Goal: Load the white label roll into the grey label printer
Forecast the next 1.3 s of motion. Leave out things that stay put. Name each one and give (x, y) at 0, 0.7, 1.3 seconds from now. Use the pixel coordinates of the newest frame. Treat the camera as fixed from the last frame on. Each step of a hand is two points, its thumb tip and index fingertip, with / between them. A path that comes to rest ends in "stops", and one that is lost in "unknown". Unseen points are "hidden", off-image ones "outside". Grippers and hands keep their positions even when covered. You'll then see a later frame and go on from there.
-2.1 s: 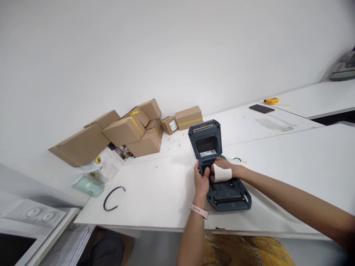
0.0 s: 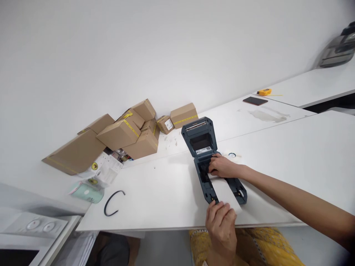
grey label printer: (213, 166) (214, 168) (218, 179)
small white label roll: (217, 179) (216, 178) (229, 208)
right hand: (210, 171)/(212, 176) (209, 118)/(201, 126) (233, 192)/(225, 181)

